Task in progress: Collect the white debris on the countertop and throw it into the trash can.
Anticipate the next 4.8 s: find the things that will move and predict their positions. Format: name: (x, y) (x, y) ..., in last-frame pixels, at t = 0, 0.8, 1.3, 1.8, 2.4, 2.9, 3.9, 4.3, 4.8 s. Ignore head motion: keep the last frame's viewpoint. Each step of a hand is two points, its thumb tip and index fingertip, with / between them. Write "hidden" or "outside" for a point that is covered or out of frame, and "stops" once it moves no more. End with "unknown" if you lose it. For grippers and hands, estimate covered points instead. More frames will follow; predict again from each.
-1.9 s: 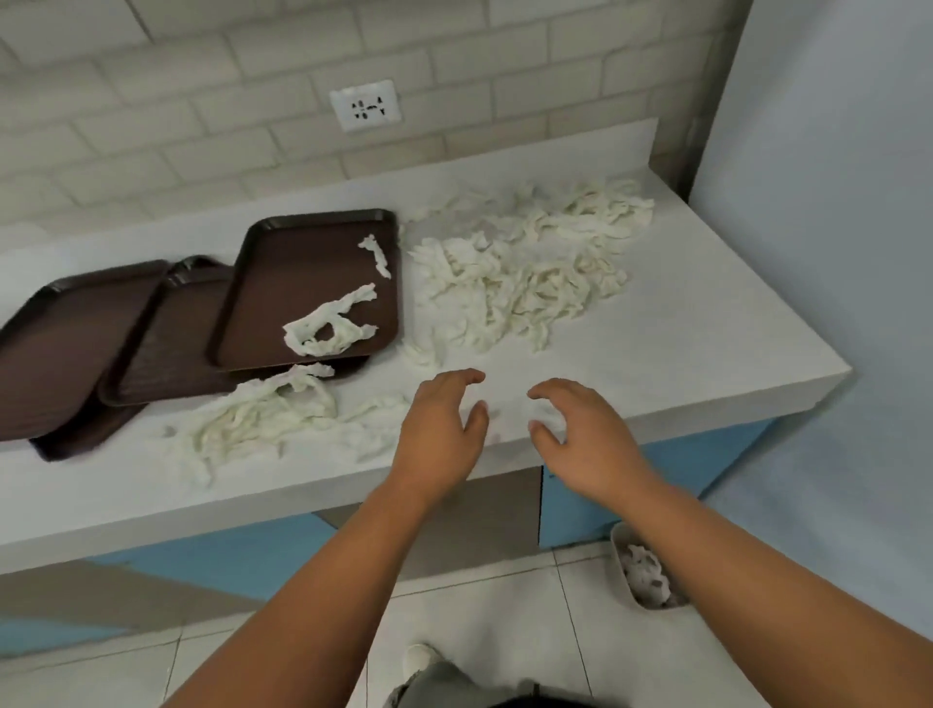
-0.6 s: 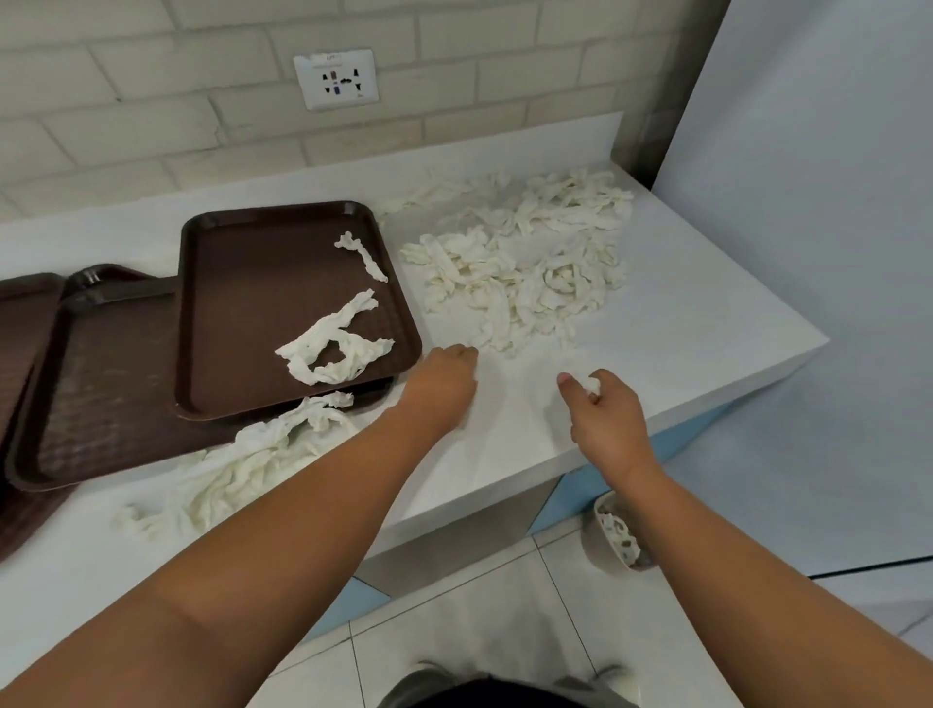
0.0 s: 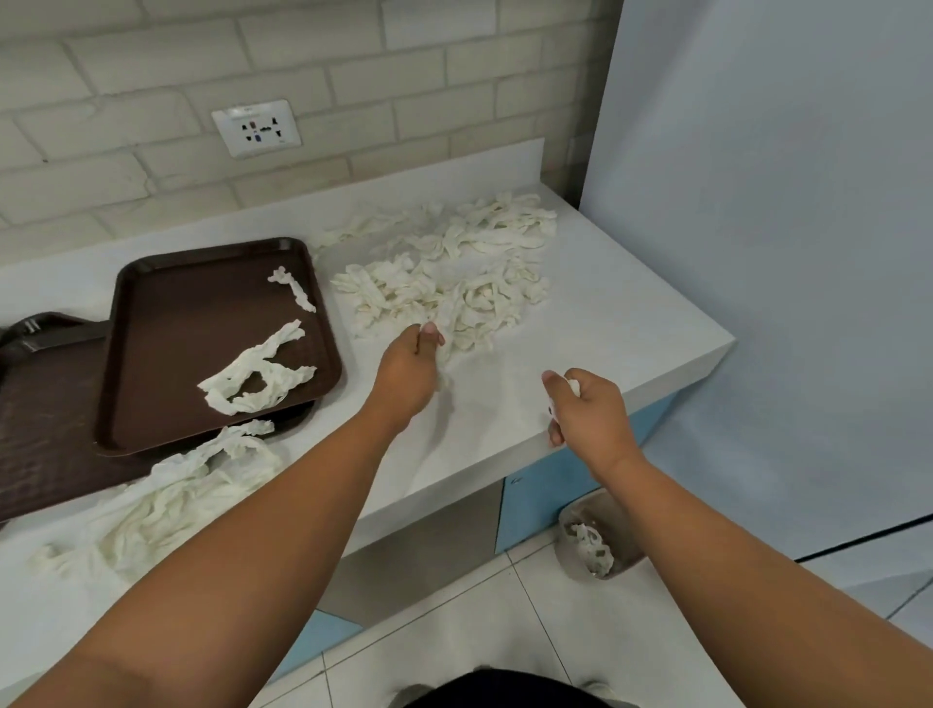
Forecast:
crumpled white tissue piece: (571, 388) hidden hidden hidden (631, 539) hidden hidden hidden hidden
left hand: (429, 321)/(445, 345) (713, 404)/(681, 439) (637, 490)/(637, 504) (614, 521)/(610, 540) (609, 522)/(601, 532) (615, 512)/(615, 516) (724, 348)/(721, 321) (561, 334)/(558, 312) (453, 308)/(455, 290)
right hand: (550, 373)/(567, 409) (754, 409)/(773, 450) (690, 486)/(689, 511) (654, 544)/(644, 543) (630, 538)/(623, 531) (647, 541)/(651, 528) (746, 361)/(742, 332) (589, 342)/(580, 315) (535, 297)/(537, 274)

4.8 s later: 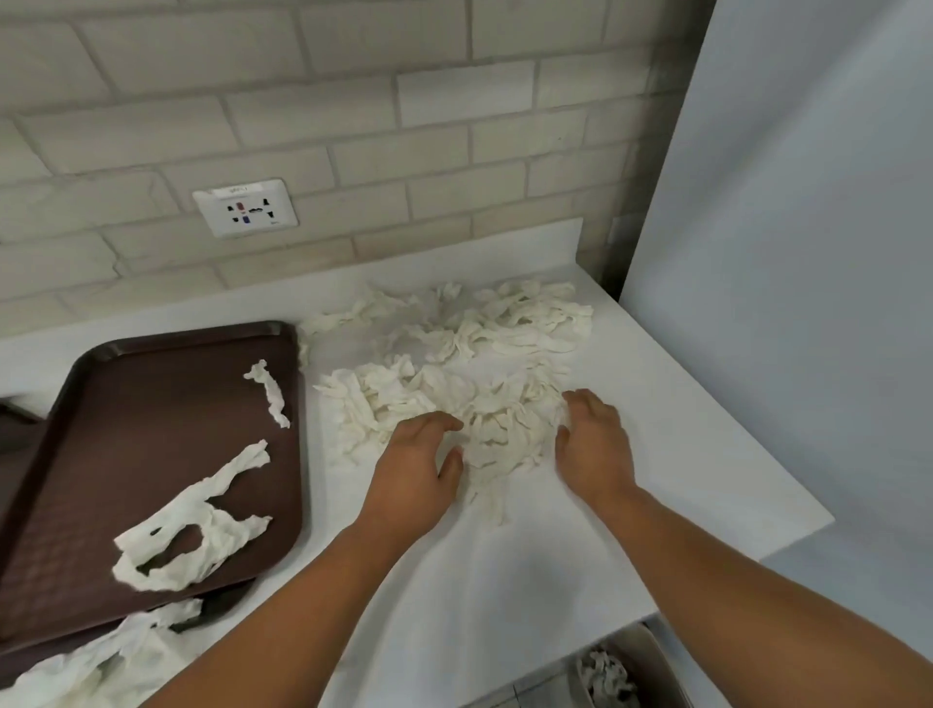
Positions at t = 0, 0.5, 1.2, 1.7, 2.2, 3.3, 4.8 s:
small white tissue scrap: hidden (588, 422) hidden hidden hidden outside hidden
small white tissue wad: hidden hidden (572, 344) hidden hidden (615, 695) hidden
left hand: (454, 455)/(459, 428) (525, 373)/(529, 361) (578, 334)/(587, 347) (761, 418)/(743, 460) (870, 672)/outside (611, 695)/(616, 698) (646, 693)/(650, 673)
right hand: (563, 432)/(567, 399) (599, 427)/(592, 425) (684, 448)/(678, 476) (864, 509)/(905, 593) outside outside outside

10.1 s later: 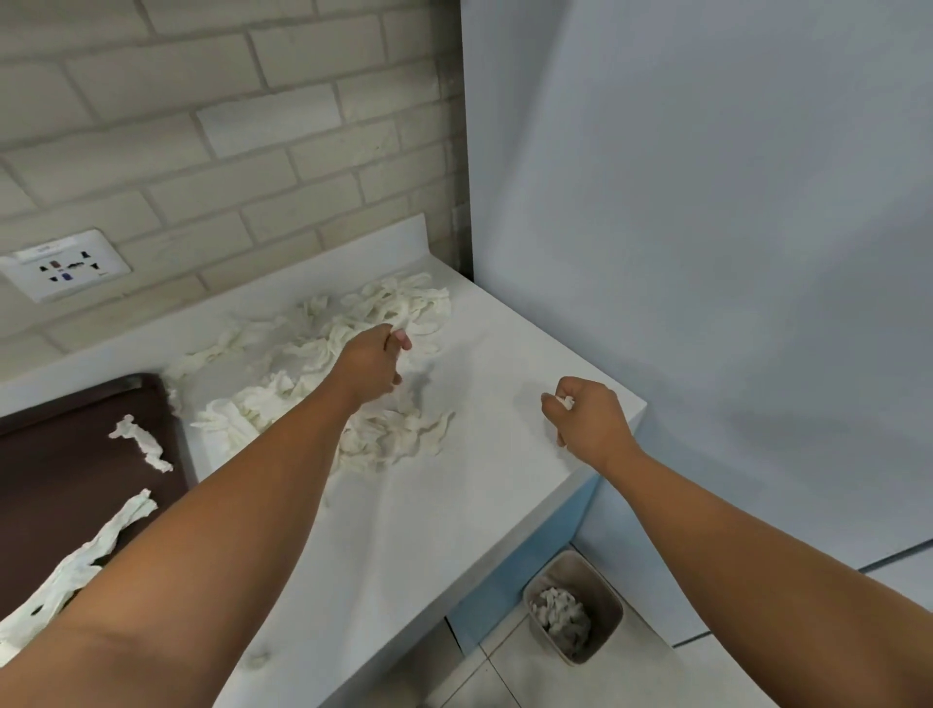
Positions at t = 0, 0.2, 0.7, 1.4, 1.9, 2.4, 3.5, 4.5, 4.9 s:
white tissue strip: (566, 401) (572, 403) (688, 477) hidden hidden (598, 621) hidden hidden hidden
twisted white tissue strip: (397, 340) (409, 292) (589, 469) (567, 577) (560, 614) hidden hidden hidden hidden
crumpled white tissue strip: hidden hidden hidden hidden hidden hidden hidden (439, 426) (416, 422)
left hand: (396, 328)/(407, 351) (403, 276)/(415, 326) (612, 443)/(621, 433) (600, 583)/(580, 605) (570, 583)/(572, 600) (567, 578)/(562, 583) (673, 497)/(668, 486) (417, 423)/(419, 402) (371, 403)/(376, 386)
right hand: (546, 396)/(561, 415) (546, 392)/(563, 408) (653, 450)/(696, 493) (639, 607)/(648, 631) (628, 625)/(642, 651) (596, 603)/(593, 602) (692, 535)/(684, 518) (466, 442)/(460, 417) (428, 426)/(425, 412)

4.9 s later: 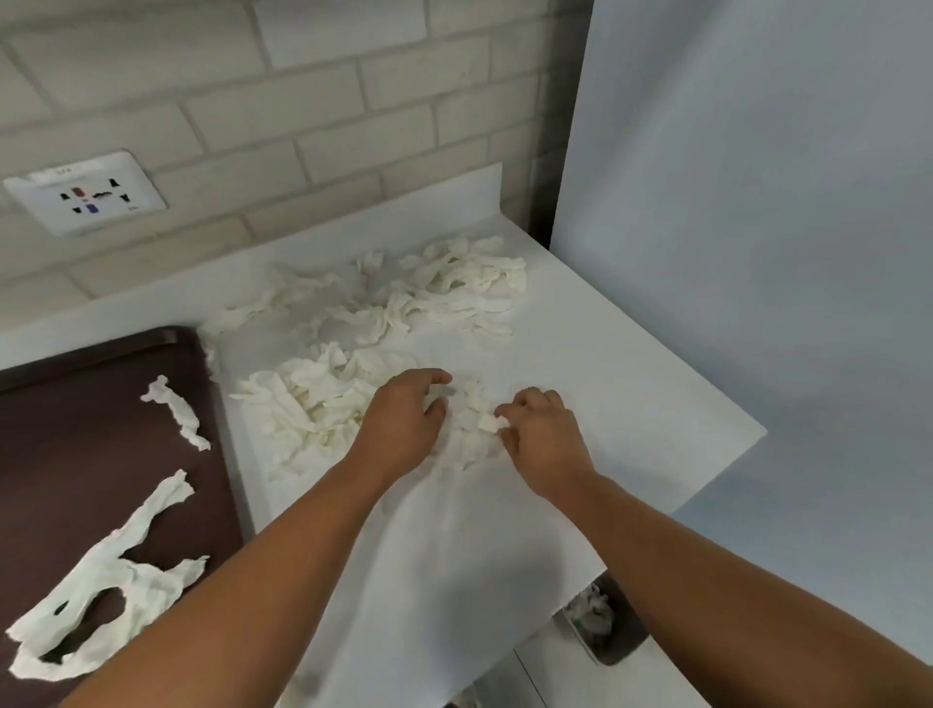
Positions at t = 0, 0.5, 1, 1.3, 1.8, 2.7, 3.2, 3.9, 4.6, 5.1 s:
crumpled white tissue strip: (490, 423) (536, 375) (589, 384) (618, 382) (708, 482) (874, 666) (752, 668) (666, 670) (629, 616) hidden
crumpled white tissue scrap: hidden (482, 384) (491, 419) (489, 348) (674, 416) hidden hidden (611, 595) hidden hidden
left hand: (442, 399)/(449, 378) (488, 389)/(489, 376) (489, 418)/(486, 410) (494, 318)/(500, 339) (715, 365)/(686, 402) (782, 578)/(760, 620) (651, 627)/(636, 659) (623, 612)/(606, 579) (596, 610)/(595, 589) (644, 595)/(645, 576)
right hand: (504, 429)/(499, 410) (563, 360)/(562, 407) (575, 369)/(585, 399) (598, 369)/(604, 378) (735, 397)/(778, 448) (860, 594)/(859, 631) (698, 644)/(703, 670) (666, 669)/(659, 668) (632, 600)/(631, 590) (687, 602)/(682, 593)

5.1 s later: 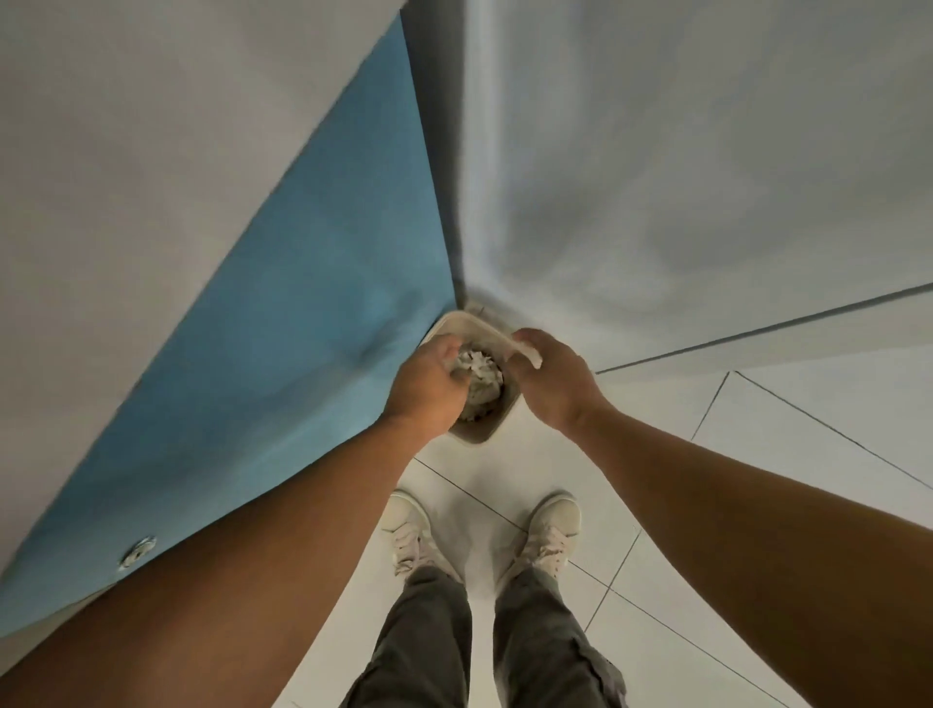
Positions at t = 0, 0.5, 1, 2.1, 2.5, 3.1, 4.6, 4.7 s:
long white tissue piece: hidden hidden hidden hidden hidden hidden (389, 523) (452, 477)
small white tissue wad: hidden hidden hidden hidden hidden hidden (913, 366) (790, 425)
left hand: (461, 368)/(463, 340) (588, 128)/outside unknown
right hand: (515, 352)/(512, 341) (674, 45)/outside unknown

